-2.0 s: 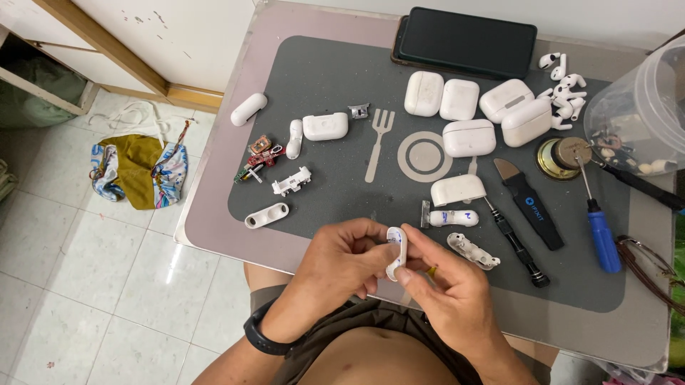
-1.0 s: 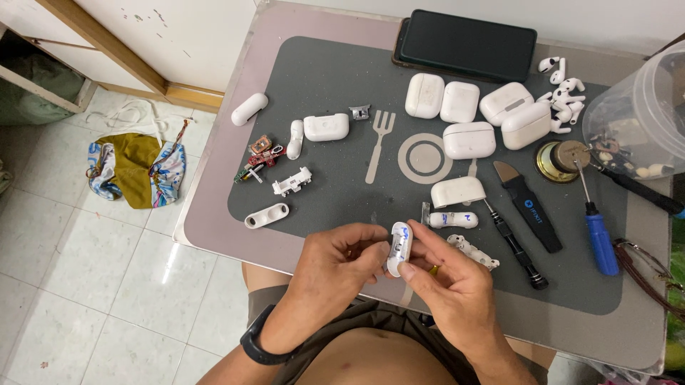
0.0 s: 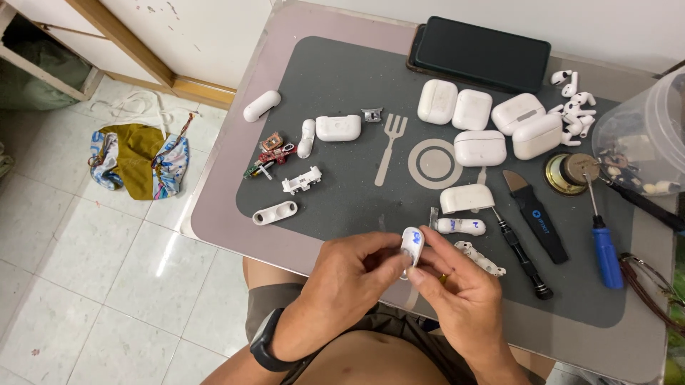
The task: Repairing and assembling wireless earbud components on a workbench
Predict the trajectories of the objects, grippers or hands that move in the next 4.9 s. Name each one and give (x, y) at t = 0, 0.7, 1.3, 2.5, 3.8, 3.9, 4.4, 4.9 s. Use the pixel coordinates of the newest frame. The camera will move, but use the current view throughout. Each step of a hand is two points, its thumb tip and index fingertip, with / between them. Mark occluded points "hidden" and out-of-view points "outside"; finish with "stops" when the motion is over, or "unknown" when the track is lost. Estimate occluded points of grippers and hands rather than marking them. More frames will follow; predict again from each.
left hand: (405, 255)/(407, 257) (408, 248)/(415, 247) (403, 252)/(407, 247) (416, 247)/(405, 268) (407, 246)/(392, 268) (406, 246)/(393, 267) (407, 248)/(417, 248) (406, 252)/(414, 247)
right hand: (412, 274)/(423, 230) (418, 267)/(434, 225) (418, 267)/(436, 224) (412, 273)/(424, 230) (408, 280)/(416, 236) stops

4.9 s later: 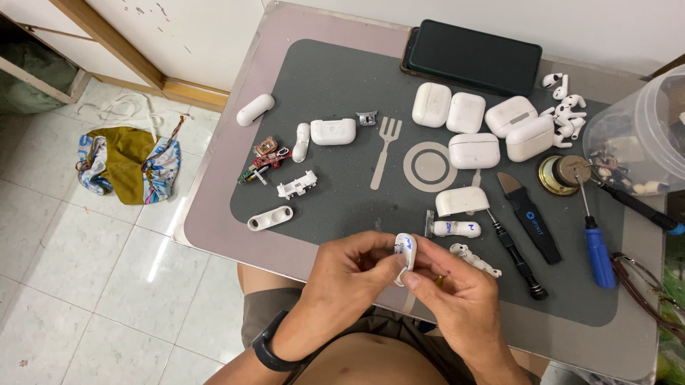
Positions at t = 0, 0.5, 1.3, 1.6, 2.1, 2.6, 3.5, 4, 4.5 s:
white earbud case lid shell with blue writing: (405, 257) (402, 257) (413, 251) (430, 246) (443, 252) (444, 254) (434, 241) (415, 255) (410, 258)
small metal and white hinge piece: hidden hidden (404, 245) (408, 254) (413, 258) (409, 259) (402, 259) stops
left hand: (403, 256)/(410, 250) (399, 253)/(389, 271) (402, 251)/(409, 260) (403, 255)/(408, 262) (406, 261)/(411, 265) (401, 263)/(412, 261) (399, 263)/(404, 269) stops
right hand: (406, 278)/(412, 237) (404, 280)/(411, 238) (416, 268)/(421, 228) (428, 258)/(429, 222) (422, 258)/(423, 234) (420, 259)/(427, 236) (446, 243)/(427, 217) (425, 260)/(422, 231) (418, 264)/(422, 236)

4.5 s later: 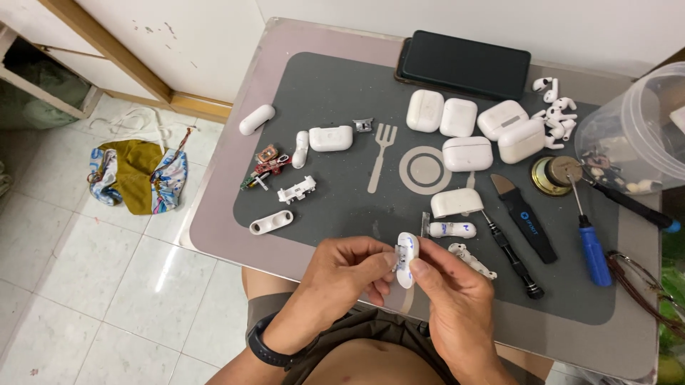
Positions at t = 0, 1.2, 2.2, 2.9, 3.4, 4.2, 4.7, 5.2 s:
small metal and white hinge piece: (399, 256) (397, 257) (383, 254) (393, 248) (395, 254) (399, 251) (400, 246) (396, 246)
left hand: (395, 256)/(402, 267) (400, 264)/(392, 284) (391, 263)/(388, 289) (402, 254)/(392, 292) (402, 256)/(397, 296) (400, 258)/(391, 297) (404, 251)/(396, 292) (399, 253)/(392, 288)
right hand: (414, 265)/(418, 237) (413, 275)/(421, 246) (402, 285)/(401, 250) (419, 273)/(415, 242) stops

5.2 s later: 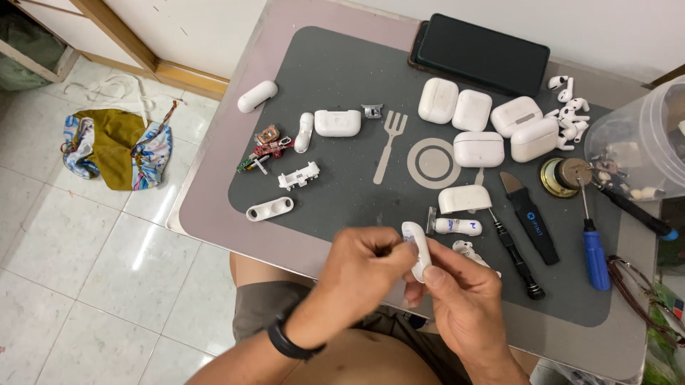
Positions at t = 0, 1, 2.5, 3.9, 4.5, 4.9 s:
white earbud case lid shell with blue writing: (417, 250) (411, 252) (413, 249) (411, 248) (411, 246) (417, 284)
small metal and white hinge piece: (410, 243) (405, 245) (404, 248) (404, 244) (405, 256) (408, 286)
left hand: (412, 250)/(404, 287) (418, 254)/(409, 280) (405, 250)/(405, 272) (411, 246)/(395, 267) (409, 235)/(407, 255) (382, 227)/(384, 229)
right hand: (429, 272)/(424, 238) (429, 268)/(416, 240) (428, 264)/(414, 235) (425, 261)/(410, 235) (427, 259)/(410, 235) (436, 297)/(417, 267)

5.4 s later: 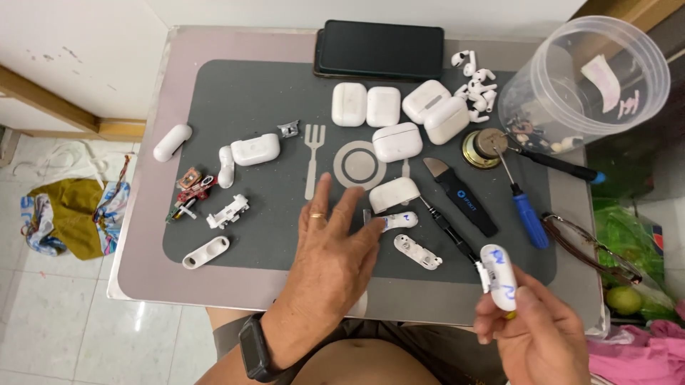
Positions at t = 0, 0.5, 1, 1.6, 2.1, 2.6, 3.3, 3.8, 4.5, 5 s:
white earbud case lid shell with blue writing: (499, 277) (493, 272) (422, 272) (379, 266) (382, 264) (371, 255) (371, 256) (367, 253) (372, 261) (371, 266)
small metal and white hinge piece: (484, 277) (478, 273) (410, 279) (368, 271) (370, 269) (359, 261) (358, 263) (354, 260) (359, 269) (361, 276)
white inner lid liner with blue marks: (396, 221) (396, 223) (318, 214) (312, 194) (343, 183) (300, 252) (309, 248) (312, 268) (367, 254) (366, 258)
small gray metal strip: (367, 217) hidden hidden (305, 236) (313, 216) (321, 196) stops
left hand: (375, 239)/(381, 220) (385, 232)/(377, 222) (315, 230)/(319, 222) (306, 201)/(317, 185) (342, 193)/(350, 190) (301, 265)/(293, 255) (300, 233)/(301, 235) (300, 246)/(304, 236) (351, 244)/(344, 260) (350, 251)/(355, 224)
right hand: (522, 296)/(504, 267) (518, 288)/(497, 260) (446, 285)/(424, 259) (399, 273)/(378, 253) (401, 274)/(382, 253) (391, 264)/(366, 244) (391, 263)/(366, 252) (389, 258)/(362, 250) (390, 258)/(358, 250) (390, 262)/(357, 258)

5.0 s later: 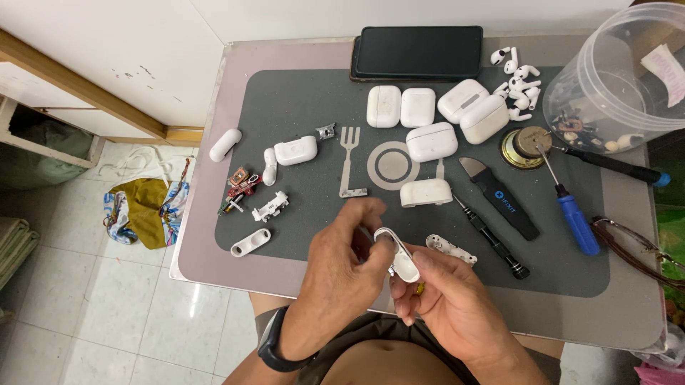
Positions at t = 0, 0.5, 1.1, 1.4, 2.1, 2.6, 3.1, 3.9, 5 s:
white earbud case lid shell with blue writing: (401, 260) (398, 259) (392, 267) (387, 265) (372, 288) (365, 289) (376, 283) (336, 236) (336, 236)
small metal and white hinge piece: (392, 269) (397, 270) (396, 276) (395, 274) hidden hidden (366, 301) (322, 250) hidden
white inner lid liner with blue marks: (396, 252) (397, 252) (393, 262) (388, 260) (369, 285) (364, 286) (378, 279) (336, 235) (336, 235)
small gray metal strip: (354, 192) (354, 192) (354, 192) (354, 192) (354, 192) (354, 192) (354, 192) (354, 192) (410, 246)
left hand: (380, 243)/(386, 218) (384, 246)/(394, 247) (390, 250)/(406, 247) (390, 249)/(405, 262) (378, 288)/(376, 293) (361, 289)/(363, 297) (366, 272)/(371, 281) (338, 205)/(341, 195) (401, 252)/(410, 235)
right hand: (420, 257)/(388, 252) (408, 259)/(390, 252) (409, 263)/(391, 270) (409, 262)/(390, 260) (392, 294)/(377, 280) (376, 295)/(368, 294) (390, 286)/(373, 279) (439, 281)/(443, 255) (419, 247)/(412, 246)

